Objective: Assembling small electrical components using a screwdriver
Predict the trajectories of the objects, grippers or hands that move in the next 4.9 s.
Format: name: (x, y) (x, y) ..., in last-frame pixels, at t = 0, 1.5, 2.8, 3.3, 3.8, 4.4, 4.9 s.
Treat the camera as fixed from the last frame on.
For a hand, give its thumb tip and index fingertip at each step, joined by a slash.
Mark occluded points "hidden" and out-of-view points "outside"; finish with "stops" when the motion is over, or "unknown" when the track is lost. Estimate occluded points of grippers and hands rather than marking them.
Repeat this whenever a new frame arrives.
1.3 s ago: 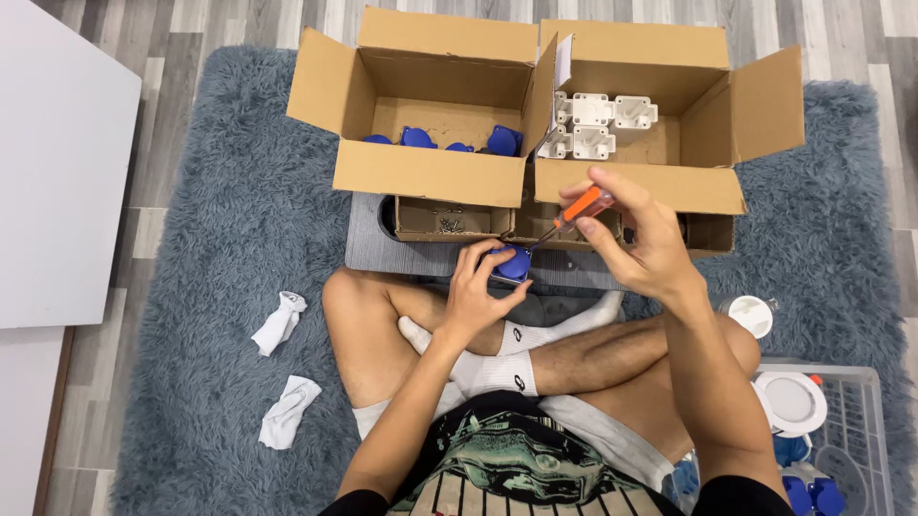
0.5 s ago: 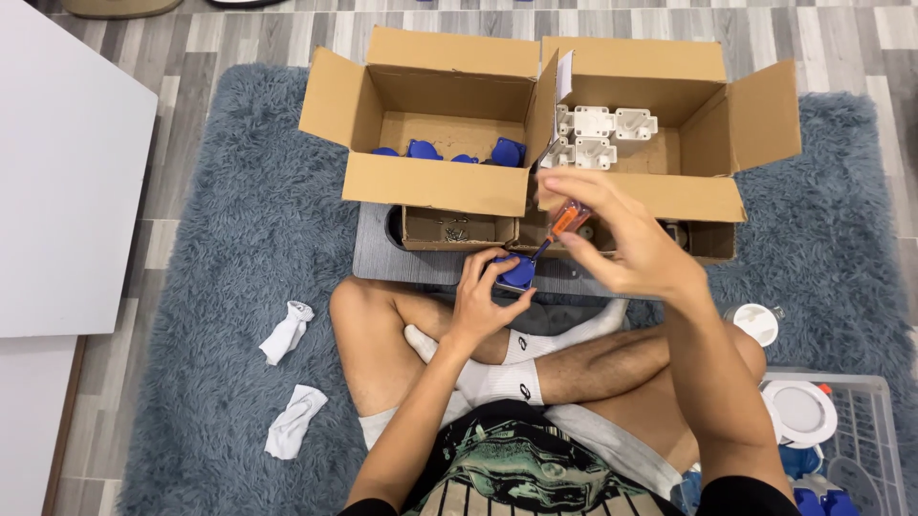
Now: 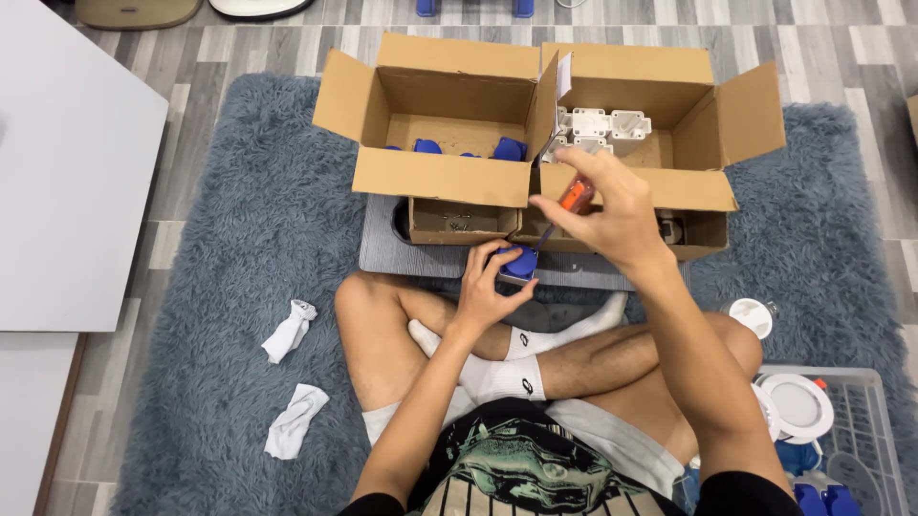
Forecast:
orange-handled screwdriver: (565, 209) (560, 207) (561, 211) (563, 212) (562, 205) (629, 239) (662, 362)
white socket with blue cap: (519, 265) (517, 255) (518, 255) (518, 255) (519, 254) (519, 251) (514, 246)
right hand: (537, 199)/(555, 149) (544, 200)/(547, 162) (565, 215)/(553, 136) (530, 192)/(560, 149) (548, 201)/(557, 149) (642, 210)/(691, 168) (692, 325)/(671, 297)

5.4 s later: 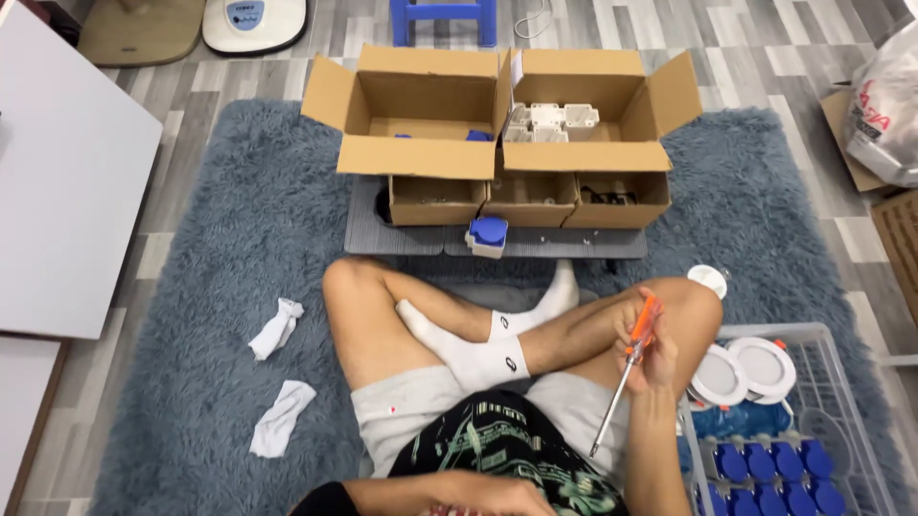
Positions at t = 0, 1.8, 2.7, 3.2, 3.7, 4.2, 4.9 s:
orange-handled screwdriver: (634, 353) outside (677, 227) (656, 244) (650, 245) (651, 263) (533, 240)
low gray lap table: (499, 229) (499, 229) (499, 229) (497, 235) (500, 236) (499, 246) (494, 252)
left hand: outside (31, 416)/(36, 432) (376, 241)/(341, 228) (367, 248)/(340, 235) stops
right hand: (664, 315)/(645, 288) outside (660, 212)/(660, 208) (634, 248)/(650, 252) (628, 256)/(647, 252) (635, 272)/(651, 283) (545, 230)/(549, 217)

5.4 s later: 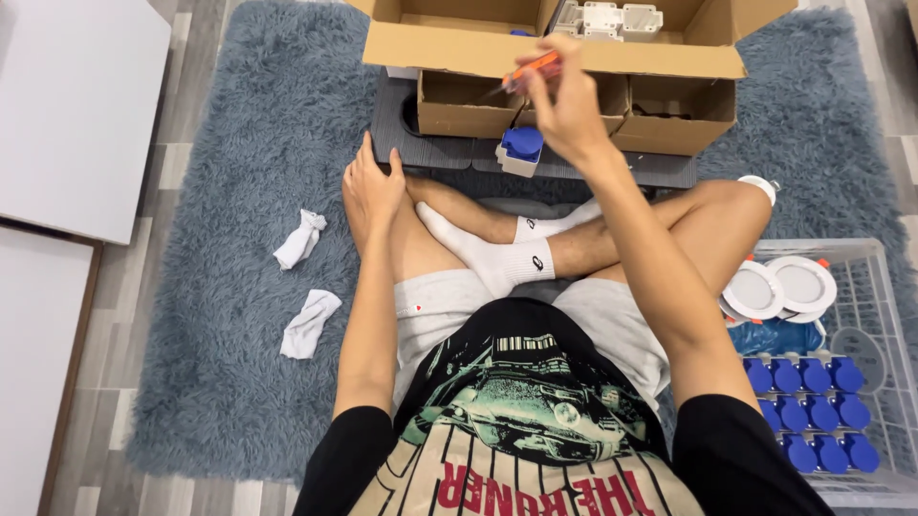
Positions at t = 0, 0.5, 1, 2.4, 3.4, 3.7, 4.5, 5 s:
orange-handled screwdriver: (525, 75) (551, 76) (596, 49) (538, 83) (610, 59) (620, 62) (636, 77) (646, 83)
small metal screw: hidden hidden hidden hidden (488, 75) (483, 76) (497, 82) (518, 123)
left hand: (394, 154)/(366, 135) (399, 126)/(384, 104) (472, 84)/(473, 69) (475, 85)/(477, 65) (477, 85)/(485, 72) (472, 81)/(472, 73) (489, 96)/(488, 82) (515, 135)/(517, 116)
right hand: (527, 71)/(539, 42) (559, 70)/(574, 45) (654, 31)/(664, 17) (547, 82)/(558, 68) (664, 44)/(676, 34) (689, 50)/(697, 39) (714, 74)/(720, 58) (684, 74)/(749, 20)

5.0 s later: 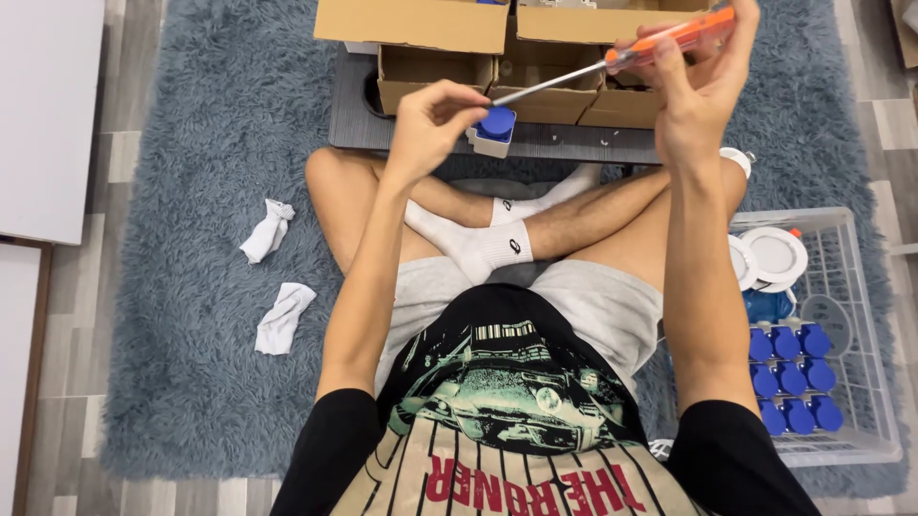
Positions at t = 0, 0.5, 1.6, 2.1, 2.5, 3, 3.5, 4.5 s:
orange-handled screwdriver: (620, 59) (580, 67) (535, 45) (529, 46) (528, 46) (531, 44) (521, 54) (522, 59)
small metal screw: (488, 106) (510, 138) hidden hidden hidden hidden hidden hidden
left hand: (485, 119)/(486, 99) (503, 153)/(506, 118) (508, 139)/(498, 118) stops
right hand: (658, 48)/outside (591, 54)/outside (498, 42)/outside (525, 57)/outside (500, 35)/outside (517, 47)/outside (533, 60)/outside (518, 67)/outside

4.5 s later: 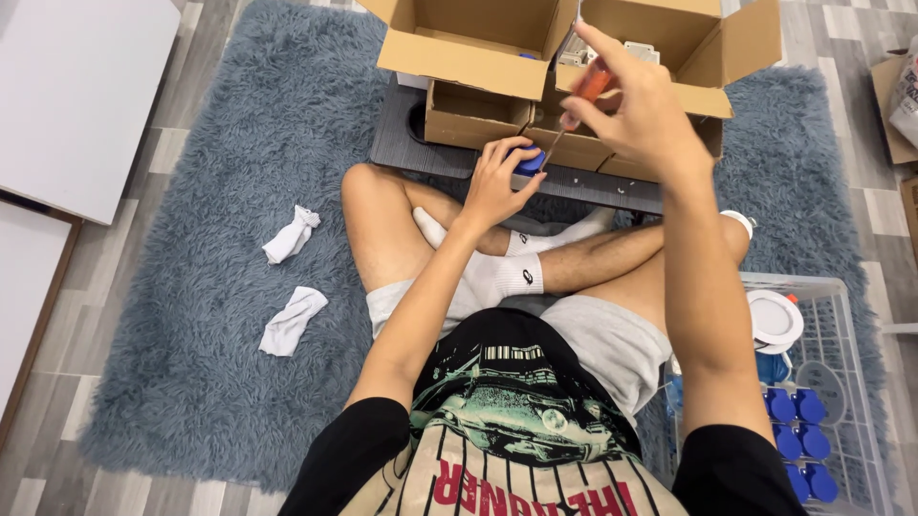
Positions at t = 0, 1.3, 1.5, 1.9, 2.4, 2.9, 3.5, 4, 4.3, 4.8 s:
orange-handled screwdriver: (577, 103) (541, 107) (563, 100) (608, 74) (611, 79) (627, 78) (627, 85) (616, 119) (573, 138) (513, 89)
small metal screw: hidden hidden hidden (498, 74) (496, 87) (512, 79) (486, 79) (530, 138) hidden hidden
left hand: (541, 176)/(536, 154) (541, 179)/(536, 153) (529, 156)/(523, 131) (492, 104)/(489, 71) (495, 91)/(498, 81) (486, 92)/(487, 80) (475, 85)/(475, 75) (533, 144)/(520, 99) (560, 158)/(582, 112) (522, 90)/(499, 24)
right hand: (570, 109)/(578, 31) (537, 109)/(558, 88) (576, 94)/(600, 71) (652, 65)/(674, 55) (654, 70)/(676, 60) (674, 69)/(695, 59) (678, 85)/(699, 72) (640, 111)/(671, 74) (548, 142)/(579, 88) (527, 191)/(546, 153)

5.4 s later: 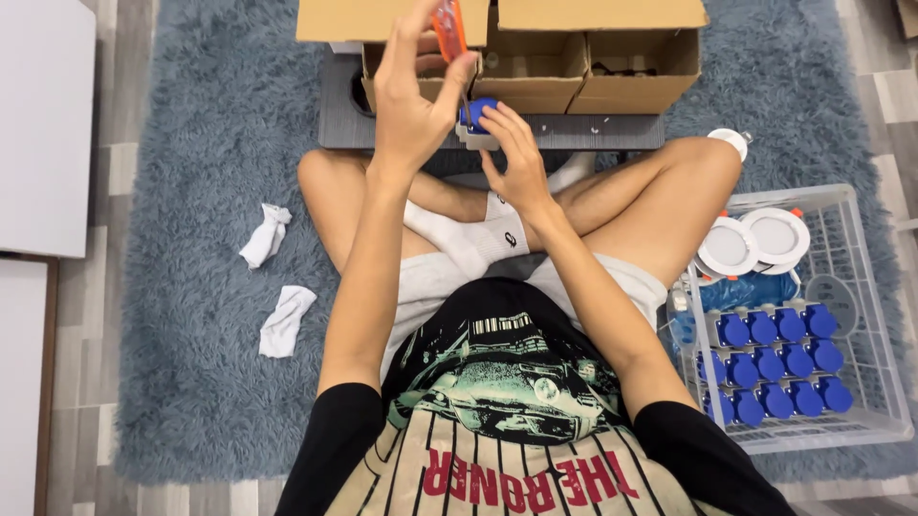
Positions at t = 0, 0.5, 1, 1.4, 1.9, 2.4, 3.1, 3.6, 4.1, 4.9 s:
left hand: (478, 59)/outside (448, 21)/outside (477, 37)/outside (484, 42)/outside (471, 37)/outside (456, 36)/outside (465, 35)/outside (475, 39)/outside (482, 40)/outside (465, 36)/outside

